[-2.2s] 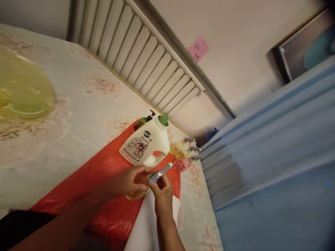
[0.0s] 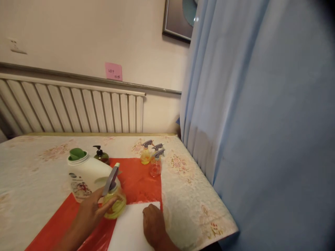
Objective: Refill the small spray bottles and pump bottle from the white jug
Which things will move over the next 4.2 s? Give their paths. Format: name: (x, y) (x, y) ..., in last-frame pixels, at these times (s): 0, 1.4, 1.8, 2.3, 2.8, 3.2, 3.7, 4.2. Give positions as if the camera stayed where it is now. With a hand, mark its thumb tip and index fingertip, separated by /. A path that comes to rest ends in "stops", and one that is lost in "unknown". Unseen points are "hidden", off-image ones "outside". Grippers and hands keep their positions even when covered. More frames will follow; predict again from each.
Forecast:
yellow spray bottle with grey trigger: (114, 199) (143, 164) stops
left hand: (114, 195)/(114, 188) (144, 164)/(142, 160) (135, 217)/(136, 204) (133, 237)/(136, 221) (127, 243)/(134, 226) outside/(119, 250) outside outside

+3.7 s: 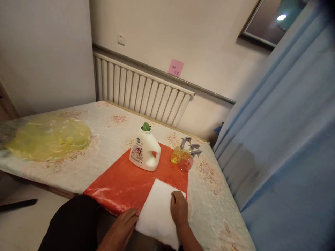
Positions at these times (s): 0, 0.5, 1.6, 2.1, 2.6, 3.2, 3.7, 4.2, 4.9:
left hand: (133, 225)/(140, 218) (124, 227)/(133, 218) (129, 224)/(127, 223) (126, 217)/(122, 221) (124, 216)/(121, 217) (134, 226)/(130, 231) (137, 229)/(142, 224) (137, 229)/(142, 221) unknown

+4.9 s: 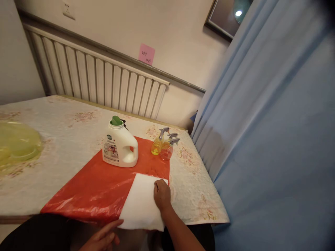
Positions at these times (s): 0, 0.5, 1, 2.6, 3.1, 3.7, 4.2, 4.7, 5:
dark green round bottle: (126, 128) (126, 128) (126, 128) (115, 135) (116, 132) (135, 133) (129, 163) (110, 172) (110, 172)
black pump head with tube: (124, 122) (124, 122) (124, 122) (120, 125) (124, 122) (142, 123) (137, 149) (110, 160) (111, 163)
right hand: (158, 185)/(154, 186) (158, 185)/(154, 185) (158, 185)/(154, 185) (122, 125)/(123, 122) (126, 121)/(128, 120) (148, 122)/(149, 122) (147, 148)/(147, 147) (122, 162)/(118, 161) (120, 168)/(116, 164)

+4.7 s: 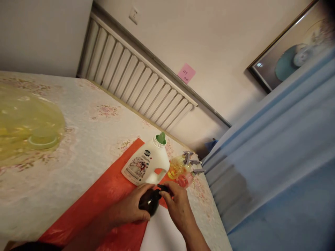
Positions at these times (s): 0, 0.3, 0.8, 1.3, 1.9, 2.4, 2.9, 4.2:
black pump head with tube: (162, 190) (157, 193) (157, 194) (158, 193) (158, 194) (159, 194) (160, 193) (177, 186)
right hand: (163, 191)/(158, 189) (157, 197)/(153, 189) (151, 201)/(151, 195) (153, 202)/(156, 185) (151, 203)/(158, 182) (152, 202)/(158, 183) (153, 201)/(157, 183) (176, 188)/(181, 180)

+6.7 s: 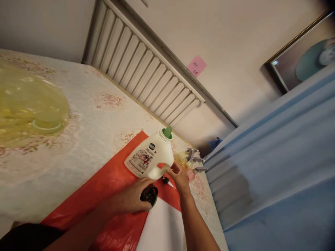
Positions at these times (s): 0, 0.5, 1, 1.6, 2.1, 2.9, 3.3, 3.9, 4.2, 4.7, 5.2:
white jug with green spout: hidden (150, 150) (182, 157) (204, 222) (205, 229) (211, 236) (213, 236) (212, 232) stops

